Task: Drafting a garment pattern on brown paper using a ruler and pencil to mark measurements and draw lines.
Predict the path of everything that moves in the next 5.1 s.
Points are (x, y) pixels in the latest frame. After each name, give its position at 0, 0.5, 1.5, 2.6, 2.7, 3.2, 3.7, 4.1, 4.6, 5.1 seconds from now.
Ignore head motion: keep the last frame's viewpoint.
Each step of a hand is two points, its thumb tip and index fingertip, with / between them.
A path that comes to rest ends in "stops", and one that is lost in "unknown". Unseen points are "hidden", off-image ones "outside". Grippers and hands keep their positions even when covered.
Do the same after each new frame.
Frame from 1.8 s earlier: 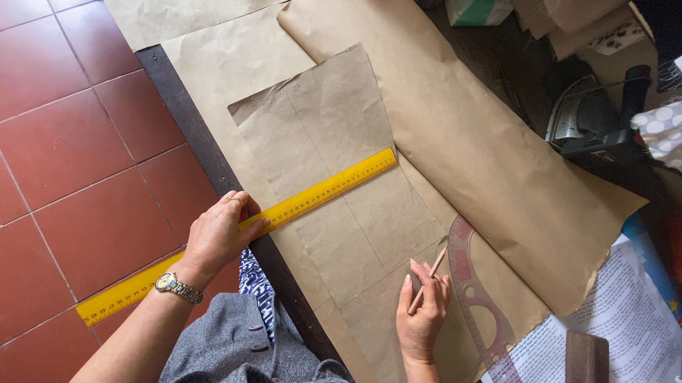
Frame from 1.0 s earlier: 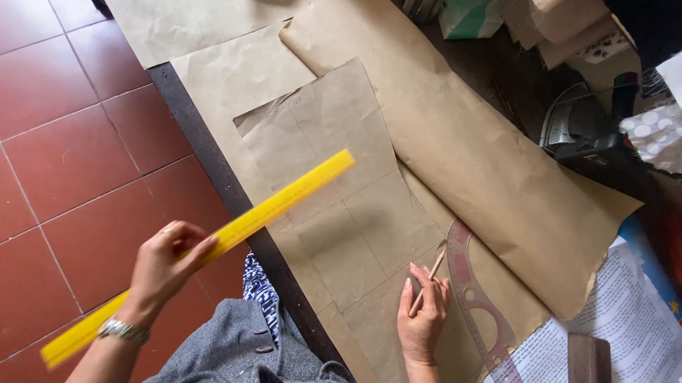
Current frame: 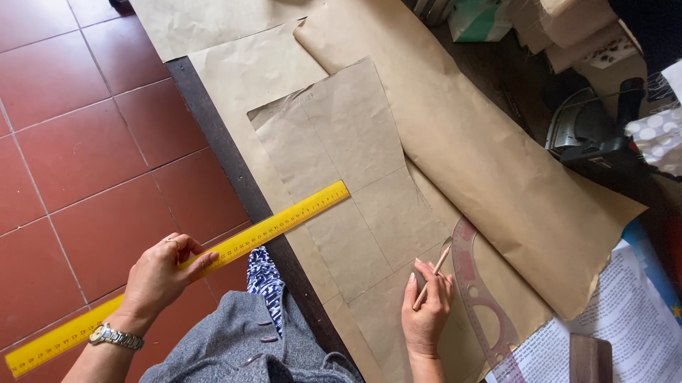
yellow ruler: (185, 272) (191, 274) (255, 233) (262, 230) (262, 231) (260, 230) (262, 230) (243, 186) (209, 245) (232, 316)
wooden pencil: (430, 279) (470, 294) (468, 296) (473, 298) (478, 300) (477, 295) (470, 288) (557, 303) (536, 303) (515, 304)
cut brown paper pattern piece: (358, 213) (358, 213) (358, 213) (358, 213) (358, 213) (358, 213) (363, 213) (415, 224) (573, 278) (550, 253)
left hand: (214, 255)/(198, 262) (217, 256)/(203, 260) (279, 218)/(270, 219) (283, 218)/(268, 218) (283, 217)/(268, 217) (283, 217)/(267, 218) (283, 218)/(269, 218) (226, 196)/(230, 202) (198, 257)/(202, 252) (257, 304)/(249, 312)
right hand: (414, 277)/(415, 267) (446, 289)/(453, 281) (448, 293)/(452, 284) (451, 294)/(458, 286) (454, 295)/(463, 286) (449, 291)/(462, 281) (446, 284)/(454, 284) (524, 300)/(537, 301) (632, 376)/outside (516, 300)/(505, 284)

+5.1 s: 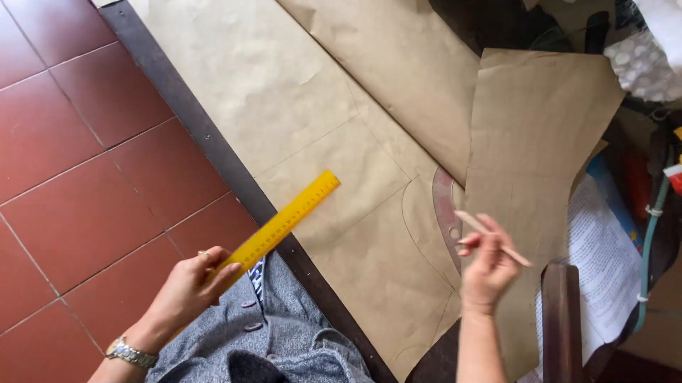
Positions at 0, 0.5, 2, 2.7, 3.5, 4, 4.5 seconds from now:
yellow ruler: (213, 281) (231, 269) (203, 194) (215, 191) (210, 190) stops
wooden pencil: (492, 237) (436, 219) (345, 144) stops
left hand: (238, 267)/(231, 275) (266, 250)/(260, 239) (259, 166)/(261, 150) (225, 172)/(210, 168) (240, 176)/(219, 191) stops
right hand: (493, 233)/(483, 220) (424, 229)/(417, 209) (334, 155)/(328, 139) (331, 146)/(329, 139) (327, 147)/(325, 141) stops

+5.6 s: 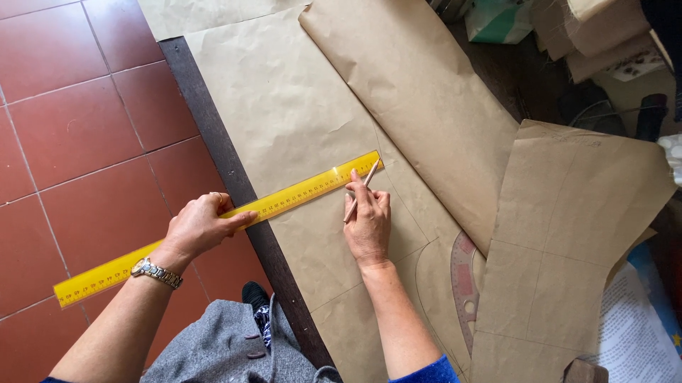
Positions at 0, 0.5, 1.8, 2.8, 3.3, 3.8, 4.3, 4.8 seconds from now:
yellow ruler: (222, 226) (229, 225) (246, 319) (221, 353) (215, 355) (204, 362) stops
wooden pencil: (361, 191) (503, 258) (472, 294) (417, 305) (412, 310) (409, 306) (402, 316) (403, 311)
left hand: (255, 214)/(233, 226) (257, 217)/(232, 230) (269, 312)/(246, 316) (275, 325)/(273, 309) (273, 327)/(272, 313) (265, 332)/(272, 309) stops
right hand: (348, 197)/(346, 191) (486, 250)/(485, 240) (472, 289)/(465, 275) (403, 296)/(403, 288) (400, 300)/(396, 296) (400, 301)/(398, 289) (391, 308)/(386, 301) (392, 302)/(389, 296)

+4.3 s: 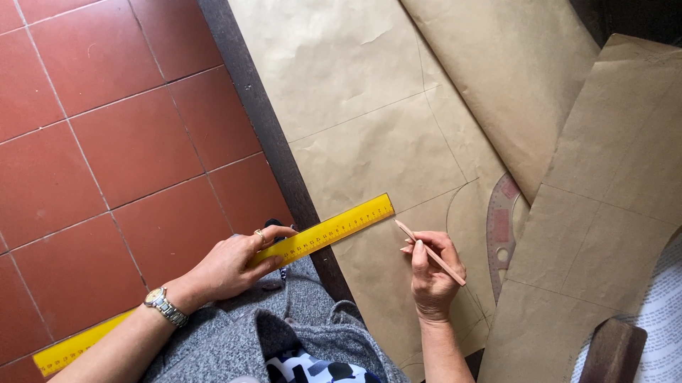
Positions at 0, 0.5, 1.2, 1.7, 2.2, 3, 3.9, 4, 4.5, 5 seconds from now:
yellow ruler: (224, 280) (226, 279) (223, 279) (219, 280) (239, 272) (239, 270) (229, 226) (217, 216) (160, 171) (131, 61)
wooden pencil: (430, 252) (432, 248) (430, 249) (429, 252) (430, 246) (431, 245) (459, 243) (452, 237) (418, 223) (389, 84)
left hand: (281, 258)/(293, 235) (284, 258)/(294, 235) (282, 258)/(295, 235) (279, 259)/(295, 232) (280, 258)/(288, 238) (277, 258)/(287, 237) (248, 220)/(254, 202) (236, 209)/(241, 192) (213, 142)/(216, 133) (201, 36)/(201, 36)
right hand: (419, 243)/(413, 237) (420, 238)/(417, 231) (418, 239)/(414, 231) (418, 237)/(412, 236) (420, 235)/(414, 231) (421, 234)/(414, 231) (448, 232)/(444, 225) (444, 229)/(442, 219) (409, 212)/(396, 211) (380, 76)/(379, 71)

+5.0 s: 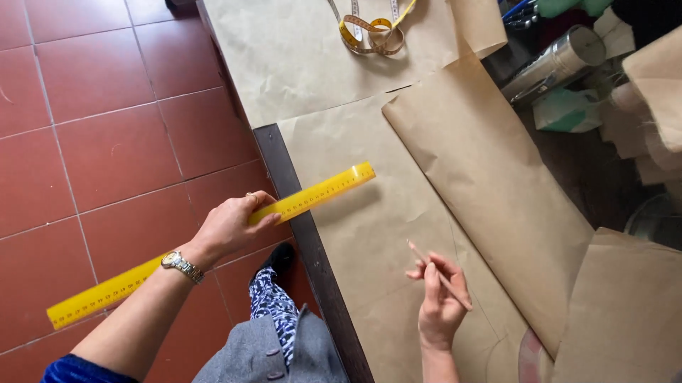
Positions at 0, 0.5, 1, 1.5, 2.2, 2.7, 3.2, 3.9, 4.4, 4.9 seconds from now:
yellow ruler: (218, 242) (218, 227) (205, 225) (205, 220) (209, 220) (207, 222) (210, 221) (225, 221) (221, 222) (277, 124)
wooden pencil: (440, 276) (420, 215) (407, 203) (402, 204) (402, 204) (402, 200) (400, 199) (398, 199) (401, 199) (394, 248)
left hand: (279, 220)/(274, 213) (279, 209)/(275, 204) (270, 209)/(273, 200) (268, 206)/(271, 198) (269, 207)/(272, 200) (265, 209)/(272, 200) (266, 209)/(272, 200) (258, 217)/(270, 207) (261, 217)/(270, 208) (243, 81)/(232, 65)
right hand: (433, 270)/(429, 261) (410, 208)/(407, 204) (397, 195)/(394, 191) (391, 194)/(387, 193) (391, 194)/(388, 193) (390, 191)/(387, 191) (389, 191)/(385, 190) (389, 192)/(382, 191) (392, 193)/(386, 192) (365, 253)/(385, 225)

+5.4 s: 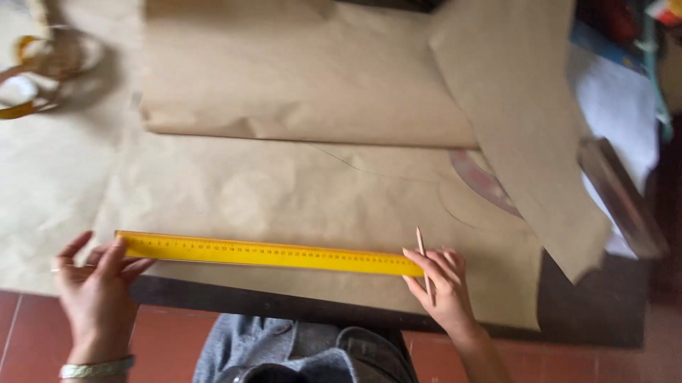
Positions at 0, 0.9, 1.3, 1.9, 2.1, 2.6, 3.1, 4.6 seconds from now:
yellow ruler: (272, 254) (300, 239) (288, 235) (287, 233) (282, 231) (273, 229) (269, 228) (281, 232)
wooden pencil: (425, 266) (463, 290) (444, 283) (439, 284) (440, 285) (438, 285) stops
left hand: (122, 244)/(96, 239) (143, 216)/(138, 199) (152, 225)/(143, 205) (149, 220)/(137, 198) (148, 220)/(135, 198) (144, 220)/(131, 197) stops
right hand: (407, 274)/(407, 254) (451, 284)/(455, 268) (437, 276)/(438, 261) (431, 279)/(433, 264) (431, 279)/(432, 265) (431, 281)/(428, 267) stops

